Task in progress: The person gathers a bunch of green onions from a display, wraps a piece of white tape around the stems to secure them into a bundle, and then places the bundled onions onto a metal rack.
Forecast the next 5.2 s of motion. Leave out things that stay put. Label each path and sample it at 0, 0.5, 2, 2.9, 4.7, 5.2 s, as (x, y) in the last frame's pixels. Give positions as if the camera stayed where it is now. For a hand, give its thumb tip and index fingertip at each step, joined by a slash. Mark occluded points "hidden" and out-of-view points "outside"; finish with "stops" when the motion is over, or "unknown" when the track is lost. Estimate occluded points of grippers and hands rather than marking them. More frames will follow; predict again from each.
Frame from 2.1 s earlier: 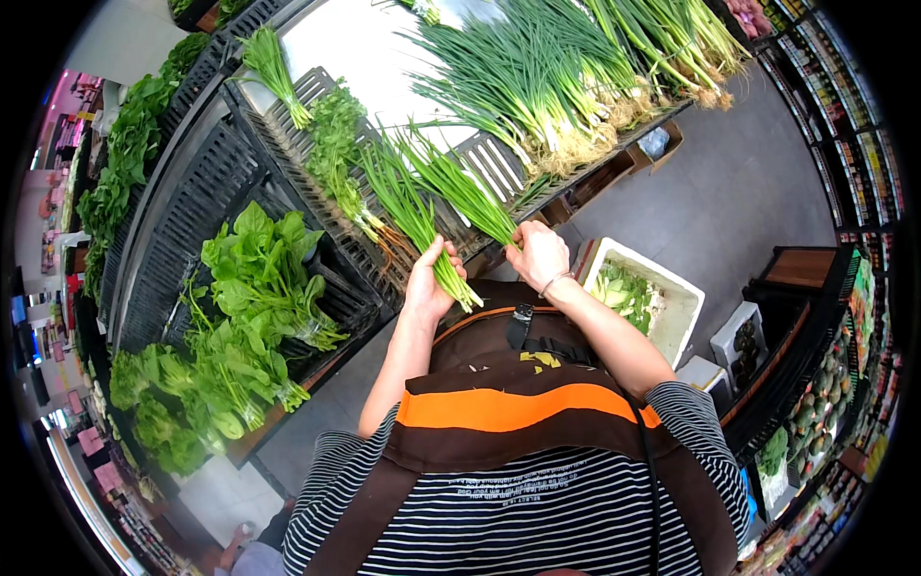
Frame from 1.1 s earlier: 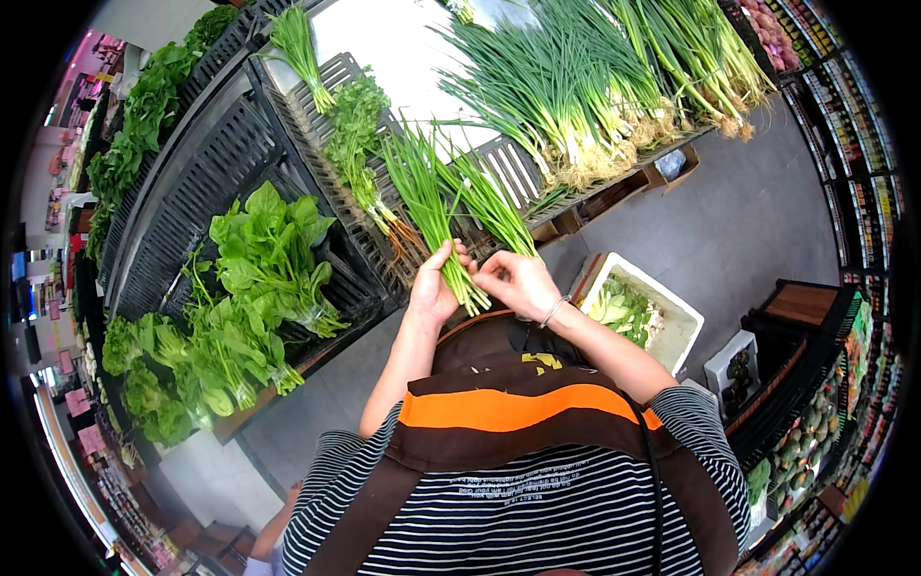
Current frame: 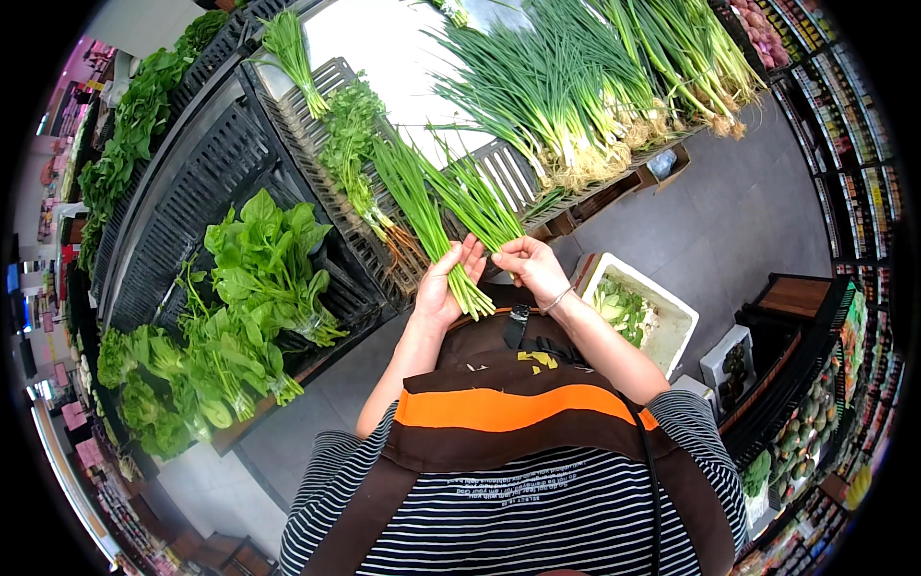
bunch of thin green onions: (427, 228) (429, 229) (404, 216) (414, 226) (417, 220) (421, 221)
left hand: (455, 246)/(455, 243) (455, 248)/(460, 241) (423, 235)/(430, 231) (439, 239)/(443, 242) (437, 241)/(443, 241) (446, 240)/(450, 241)
right hand: (495, 256)/(503, 254) (488, 278)/(498, 266) (570, 267)/(578, 260) (518, 228)/(520, 232) (524, 239)/(535, 238) (524, 223)/(527, 226)

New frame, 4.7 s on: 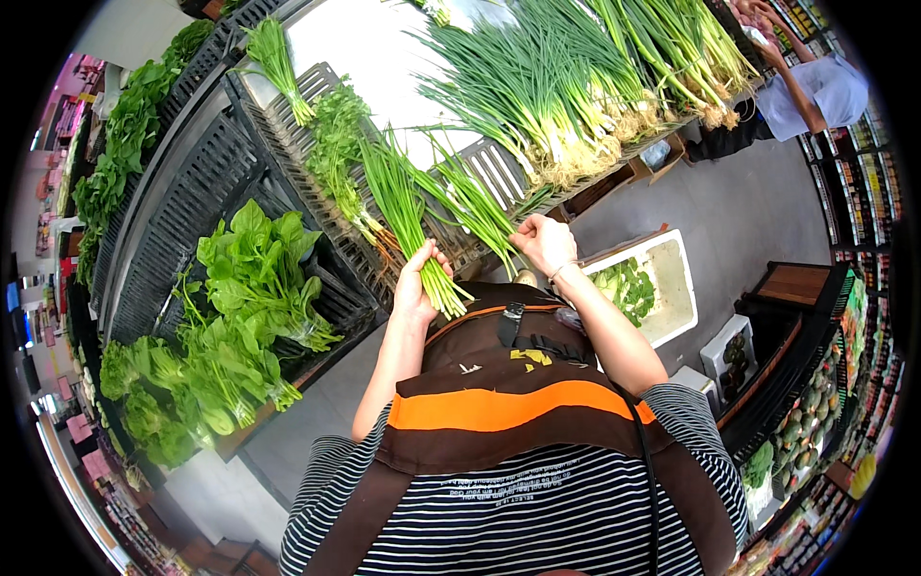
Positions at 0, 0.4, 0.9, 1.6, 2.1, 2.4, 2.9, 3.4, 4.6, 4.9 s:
bunch of thin green onions: (406, 223) (409, 224) (424, 226) (432, 230) (431, 228) (427, 228) (430, 229) (435, 235) (411, 243) (409, 243)
left hand: (427, 243)/(433, 243) (435, 242)/(440, 243) (455, 249)/(457, 248) (468, 253)/(465, 249) (461, 246)/(467, 241) (457, 245)/(461, 239) (451, 258)/(462, 247) (454, 251)/(467, 242) (433, 272)/(438, 258) (430, 274)/(434, 255)
right hand: (514, 238)/(525, 236) (513, 222)/(516, 225) (477, 248)/(478, 250) (475, 262)/(487, 262) (482, 262)/(489, 260) (553, 277)/(559, 276) (630, 306)/(638, 305) (472, 275)/(478, 266) (507, 254)/(516, 255) (503, 254)/(505, 260)

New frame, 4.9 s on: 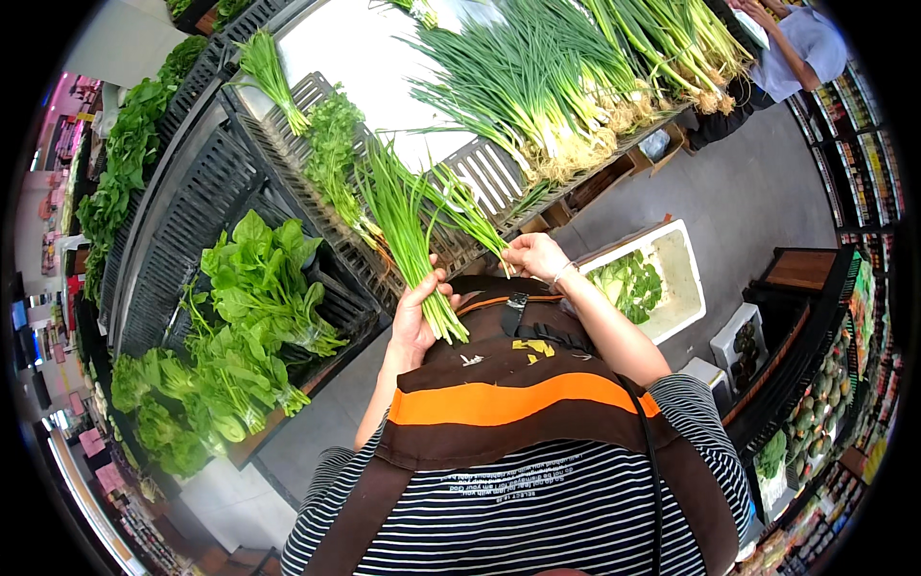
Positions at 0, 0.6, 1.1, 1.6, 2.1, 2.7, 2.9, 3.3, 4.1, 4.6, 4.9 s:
bunch of thin green onions: (407, 245) (426, 226) (412, 228) (407, 233) (400, 240) (404, 277) (402, 278) (379, 292) (400, 288) (420, 269) (437, 256)
loose green onion stalks: (468, 213) (448, 220) hidden hidden hidden hidden hidden hidden hidden hidden hidden
left hand: (429, 275)/(433, 256) (455, 244)/(462, 240) (439, 258)/(446, 245) (433, 266)/(437, 249) (424, 285)/(422, 271) (415, 361)/(419, 348) (408, 371)/(412, 354) (370, 387)/(379, 366) (352, 377)/(370, 357) (391, 350)/(394, 335) (400, 329)/(408, 297)
right hand: (502, 252)/(505, 258) (485, 256)/(490, 255) (463, 287)/(471, 279) (458, 292)/(459, 286) (458, 284)/(465, 283) (406, 242)/(385, 225) (431, 226)/(409, 199) (548, 176)/(544, 158) (470, 265)/(466, 253) (548, 236)/(545, 236) (658, 291)/(671, 268)

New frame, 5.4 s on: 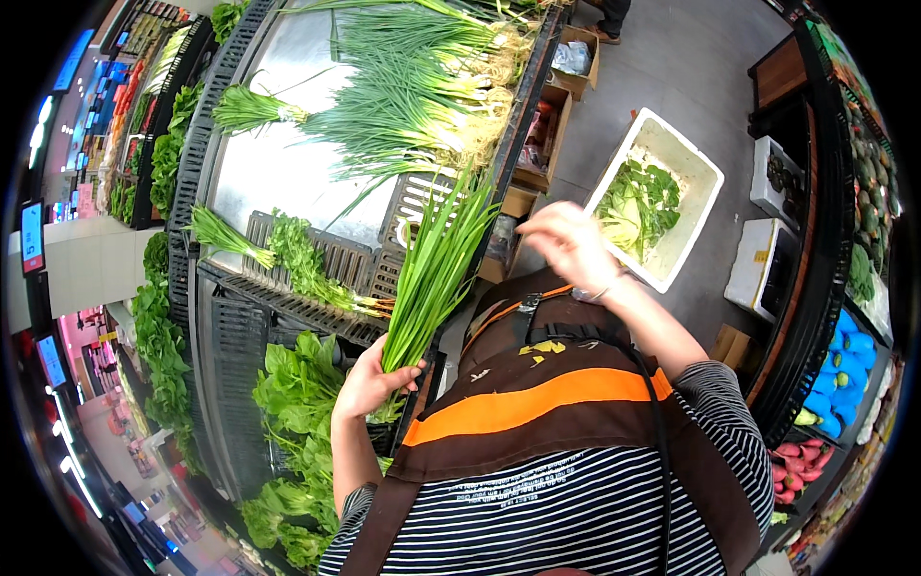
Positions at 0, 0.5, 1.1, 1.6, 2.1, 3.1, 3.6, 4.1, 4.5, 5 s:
bunch of thin green onions: (429, 288) (439, 289) (428, 286) (355, 306) (366, 318) (465, 248) (395, 196) (391, 200) (322, 252) (282, 294)
left hand: (416, 370)/(415, 341) (423, 376)/(424, 348) (401, 374)/(402, 346) (300, 350)/(308, 312) (301, 340)/(313, 311) (355, 236)/(373, 221) (349, 218)/(362, 211) (341, 228)/(357, 209) (291, 240)/(291, 237) (278, 245)/(266, 235)
right hand: (538, 236)/(536, 226) (479, 274)/(479, 258) (571, 204)/(566, 201) (622, 168)/(634, 158) (449, 176)/(451, 150) (393, 263)/(406, 263) (349, 232)/(366, 233) (376, 231)/(380, 228) (382, 277)/(343, 233) (203, 278)/(207, 242)

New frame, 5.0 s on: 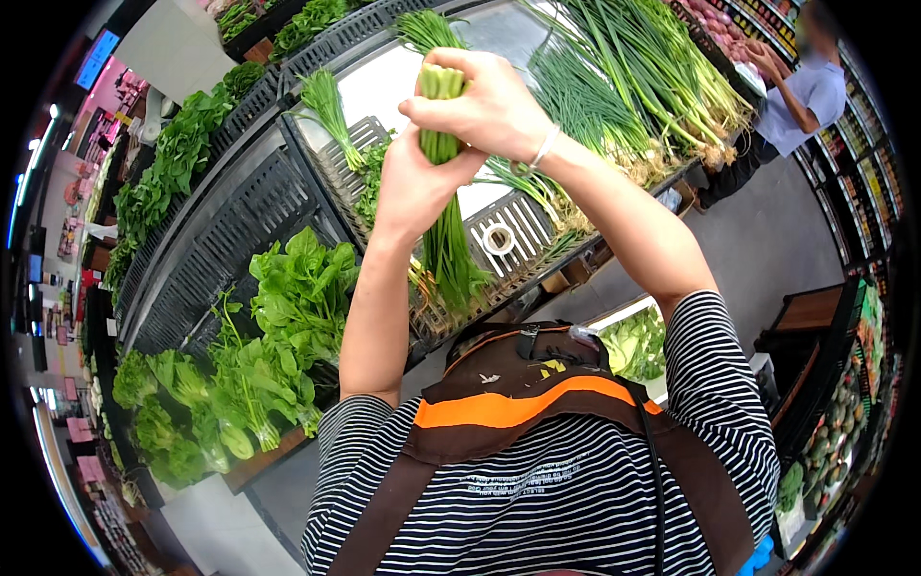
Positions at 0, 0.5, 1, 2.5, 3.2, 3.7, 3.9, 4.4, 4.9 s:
bunch of thin green onions: (443, 187) (360, 220) (367, 283) (466, 245) (463, 253) (469, 266) (476, 260) (484, 264) (448, 250)
roll of white tape: (498, 239) (499, 236) (484, 231) (502, 258) (515, 288) (522, 285) (522, 285) (521, 283) (524, 296)
left hand: (482, 151)/(465, 135) (369, 165)/(368, 170) (391, 252)/(382, 255) (497, 251)/(482, 232) (493, 248)/(479, 235) (506, 265)/(494, 242) (516, 267)/(503, 240) (510, 266)/(494, 244) (480, 234)/(467, 225)
right hand: (405, 106)/(425, 88) (473, 213)/(486, 192) (494, 237)/(489, 208) (515, 266)/(511, 225) (530, 279)/(504, 257) (539, 283)/(510, 253) (542, 284)/(510, 249) (541, 276)/(510, 250) (528, 276)/(500, 267)

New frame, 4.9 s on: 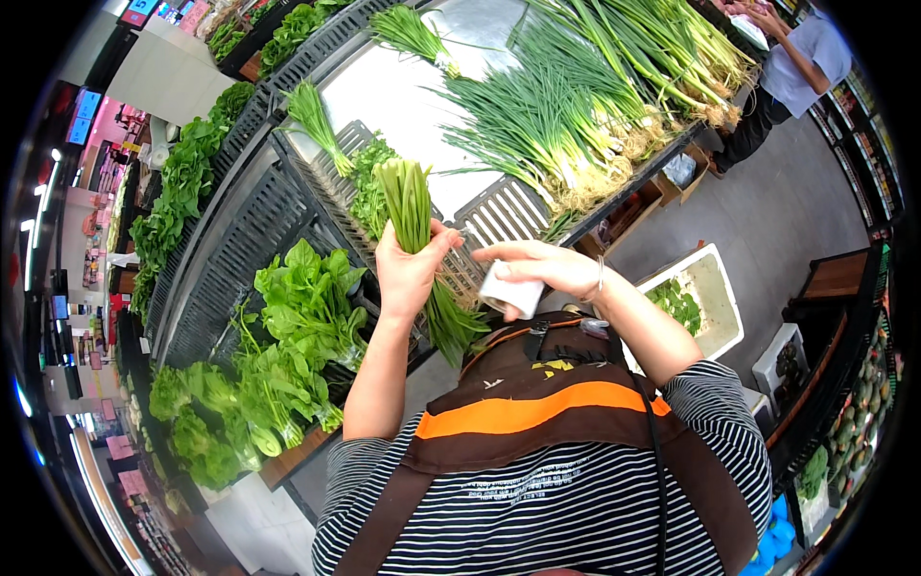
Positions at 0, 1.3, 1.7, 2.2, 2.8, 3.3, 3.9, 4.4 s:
bunch of thin green onions: (420, 252) (428, 217) (437, 236) (415, 226) (341, 256) (291, 235) (319, 137) (289, 18)
roll of white tape: (511, 288) hidden hidden (462, 211) (351, 259) (238, 249) (473, 70) (471, 177)
left hand: (450, 232)/(437, 226) (448, 199)/(433, 191) (474, 253)/(471, 246) (452, 196)/(450, 198) (341, 209)/(425, 197) (286, 151)/(355, 95) (347, 82)/(382, 61) (301, 30)/(307, 12)
right hand: (498, 272)/(477, 262) (462, 212)/(478, 156) (491, 228)/(481, 142) (477, 250)/(464, 145) (467, 246)/(406, 87) (399, 219)/(299, 70) (537, 132)/(500, 39) (494, 211)/(475, 176)

